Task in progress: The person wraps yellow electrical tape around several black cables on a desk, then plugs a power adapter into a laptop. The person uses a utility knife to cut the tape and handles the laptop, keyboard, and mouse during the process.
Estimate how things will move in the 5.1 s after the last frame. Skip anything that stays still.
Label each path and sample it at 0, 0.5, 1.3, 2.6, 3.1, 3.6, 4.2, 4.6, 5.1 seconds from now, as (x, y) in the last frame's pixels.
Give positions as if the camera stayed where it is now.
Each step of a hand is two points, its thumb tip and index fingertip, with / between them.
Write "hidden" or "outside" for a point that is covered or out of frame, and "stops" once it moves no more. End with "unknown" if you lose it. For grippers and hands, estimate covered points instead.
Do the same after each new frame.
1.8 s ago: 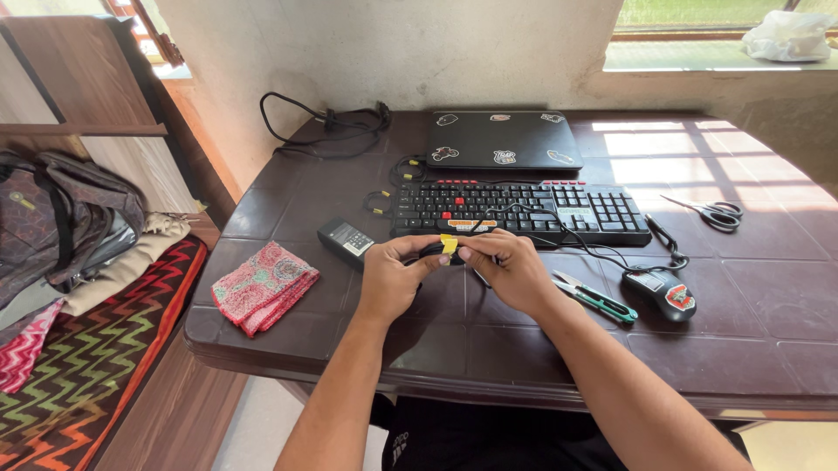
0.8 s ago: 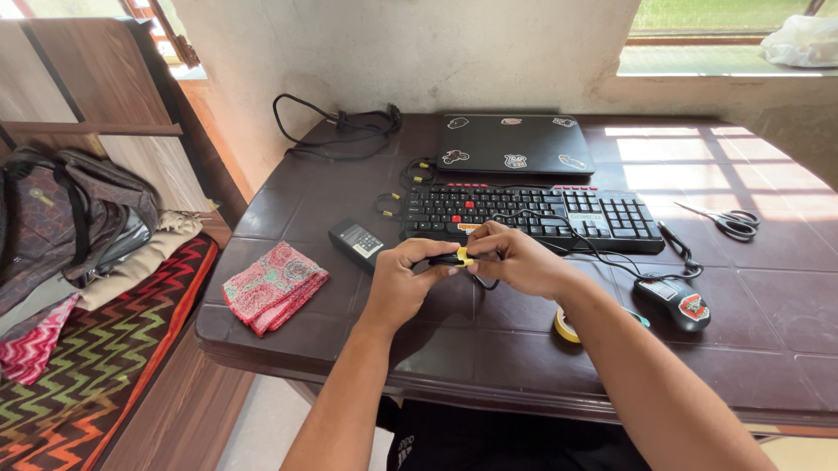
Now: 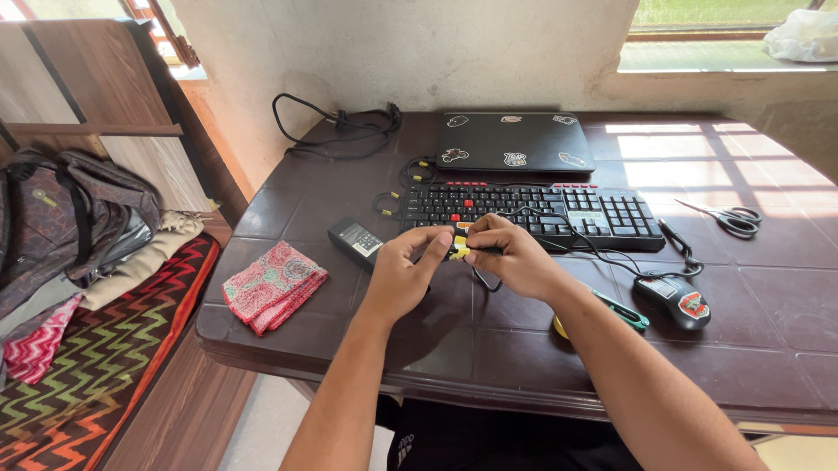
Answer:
left hand: (445, 238)/(450, 231) (459, 231)/(458, 229) (458, 224)/(455, 222) (455, 262)/(468, 233) (454, 257)/(462, 237) (454, 259)/(460, 241) (462, 245)/(468, 214) (463, 243)/(467, 232) (464, 245)/(470, 233)
right hand: (465, 258)/(463, 254) (465, 260)/(467, 255) (470, 254)/(466, 245) (479, 249)/(473, 238) (477, 245)/(480, 241) (477, 245)/(476, 240) (477, 238)/(480, 239) (481, 233)/(481, 234) (480, 231)/(479, 230)

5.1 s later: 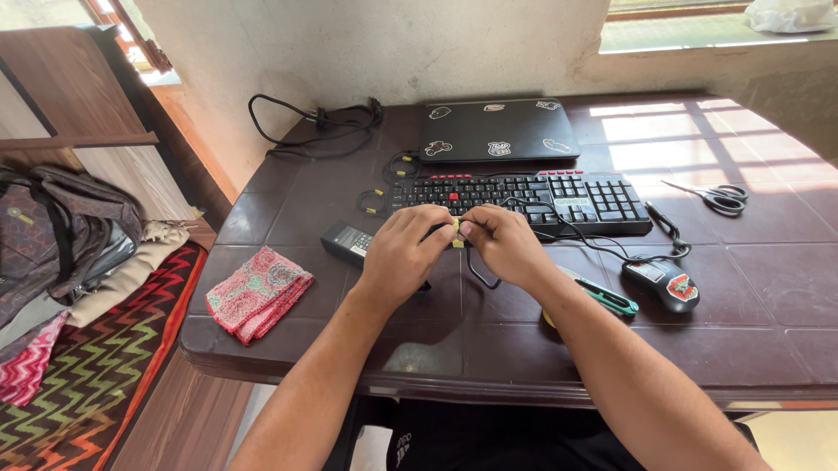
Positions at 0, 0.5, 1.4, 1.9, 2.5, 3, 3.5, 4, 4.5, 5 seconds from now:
left hand: (447, 241)/(452, 228) (449, 235)/(445, 228) (453, 235)/(456, 227) (457, 230)/(460, 217) (459, 228)/(456, 222) (447, 215)/(454, 216) (456, 224)/(458, 217) (448, 225)/(448, 206) (442, 228)/(445, 213) (448, 234)/(446, 221)
right hand: (464, 225)/(464, 224) (466, 232)/(460, 231) (459, 239)/(458, 230) (463, 238)/(465, 228) (464, 236)/(464, 227) (466, 234)/(467, 227) (463, 235)/(463, 223) (461, 237)/(464, 202) (461, 240)/(463, 209) (495, 228)/(482, 196)

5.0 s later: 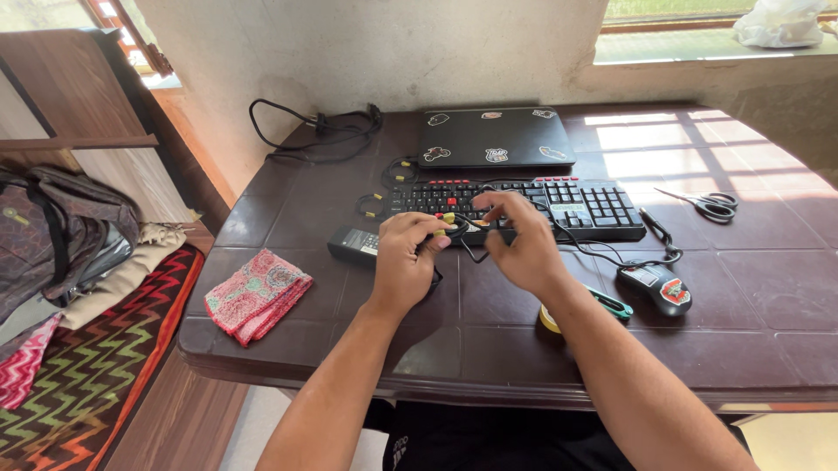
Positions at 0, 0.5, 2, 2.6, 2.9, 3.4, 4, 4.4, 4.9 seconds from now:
black power adapter brick: (356, 246) (356, 246) (336, 274) (347, 271) (353, 271) (357, 289) stops
black adapter cable bundled with yellow tape: (454, 228) (455, 229) (412, 253) (416, 261) (422, 260) (433, 254) (428, 243) (427, 239) (428, 231)
left hand: (448, 239)/(447, 226) (457, 253)/(456, 239) (374, 265)/(338, 251) (355, 288)/(322, 255) (344, 272)/(332, 260) (338, 262)/(355, 273) (347, 284)/(337, 270) (333, 289)/(339, 271) (368, 296)/(338, 276)
right hand: (495, 233)/(482, 202) (483, 237)/(477, 221) (460, 277)/(452, 261) (443, 294)/(427, 268) (445, 292)/(431, 258) (449, 275)/(436, 250) (449, 255)/(442, 230) (451, 262)/(441, 231) (453, 244)/(450, 226)

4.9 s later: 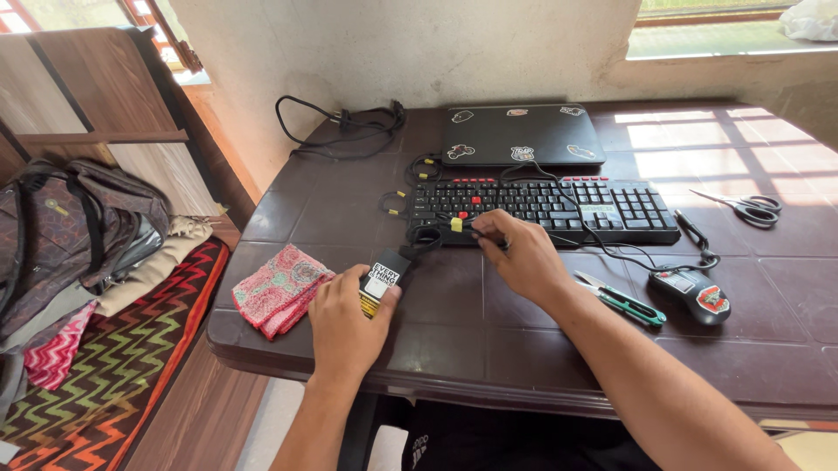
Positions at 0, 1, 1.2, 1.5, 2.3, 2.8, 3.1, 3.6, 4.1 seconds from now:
black adapter cable bundled with yellow tape: (456, 228) (426, 210) (418, 211) (408, 215) (370, 228) (367, 225) (363, 228) (363, 227) (354, 255)
left hand: (393, 292)/(364, 271) (398, 222)/(402, 192) (411, 211)/(422, 192) (400, 209)/(398, 197) (370, 238)/(360, 236) (401, 273)/(366, 228) (415, 289)/(369, 246) (366, 252)/(364, 226) (381, 280)/(360, 263)
right hand: (482, 242)/(479, 223) (459, 223)/(448, 208) (452, 232)/(434, 204) (446, 246)/(427, 209) (446, 238)/(440, 211) (445, 235)/(445, 223) (444, 238)/(444, 226) (411, 289)/(409, 255) (416, 283)/(414, 249)

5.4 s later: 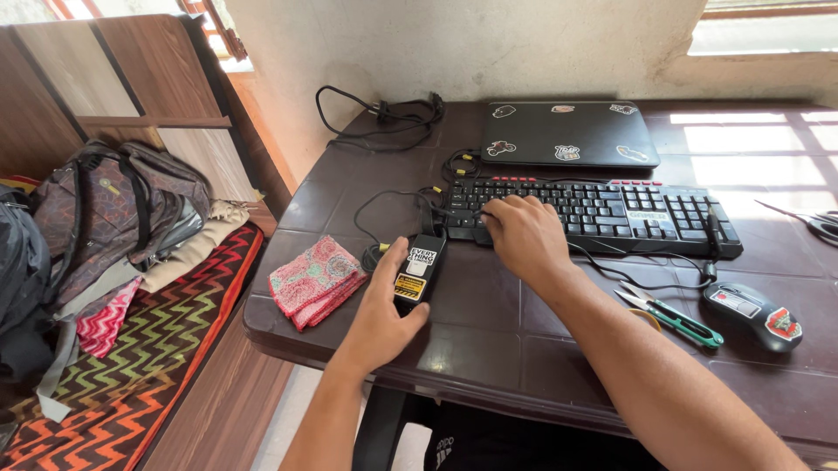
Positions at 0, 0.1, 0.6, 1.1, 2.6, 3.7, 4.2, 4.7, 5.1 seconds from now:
black adapter cable bundled with yellow tape: (380, 253) (378, 253) (381, 259) (372, 252) (427, 208) (425, 205) (420, 196) (412, 201) (407, 219)
left hand: (423, 308)/(401, 241) (426, 307)/(402, 242) (446, 309)/(426, 267) (422, 244)/(427, 221) (425, 209)/(424, 194) (426, 209)/(423, 197) (411, 196)/(408, 189) (405, 196)/(402, 189) (408, 208)/(399, 186)
right hand: (486, 219)/(487, 213) (485, 215)/(485, 208) (486, 209)/(484, 197) (486, 210)/(486, 195) (492, 221)/(482, 189) (681, 218)/(696, 207) (783, 169)/(810, 166) (817, 173)/(834, 174) (823, 177)/outside

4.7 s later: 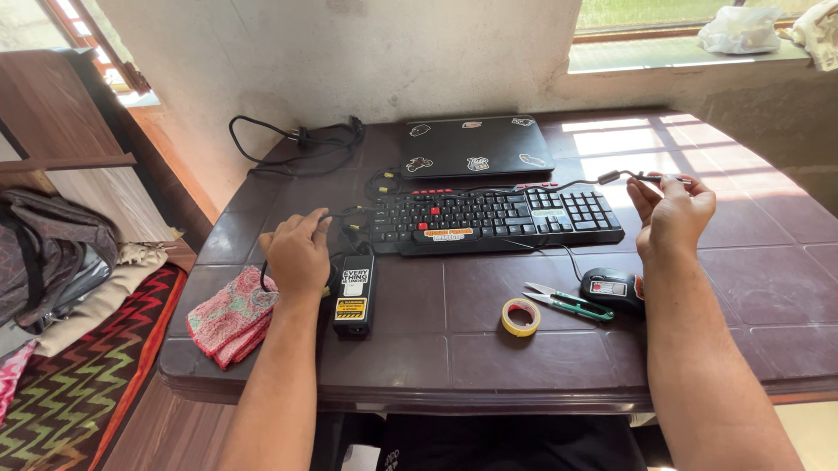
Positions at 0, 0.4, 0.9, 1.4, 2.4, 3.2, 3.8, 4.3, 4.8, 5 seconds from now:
black adapter cable bundled with yellow tape: (335, 222) (332, 241) (331, 264) (322, 273) (322, 273) (321, 262) stops
left hand: (328, 218)/(324, 212) (332, 229)/(321, 209) (319, 227)/(320, 218) (294, 224)/(294, 218) (298, 230)/(293, 223) (264, 214)/(280, 208) (289, 213)/(286, 205) (305, 215)/(295, 208) (312, 228)/(308, 233) (304, 226)/(300, 227)
right hand: (667, 175)/(679, 175) (673, 178)/(691, 181) (687, 180)/(707, 184) (644, 174)/(663, 170) (658, 186)/(671, 179) (668, 176)/(667, 175) (658, 172)/(666, 173) (641, 187)/(652, 183) (609, 202)/(619, 195) (610, 197)/(617, 192)

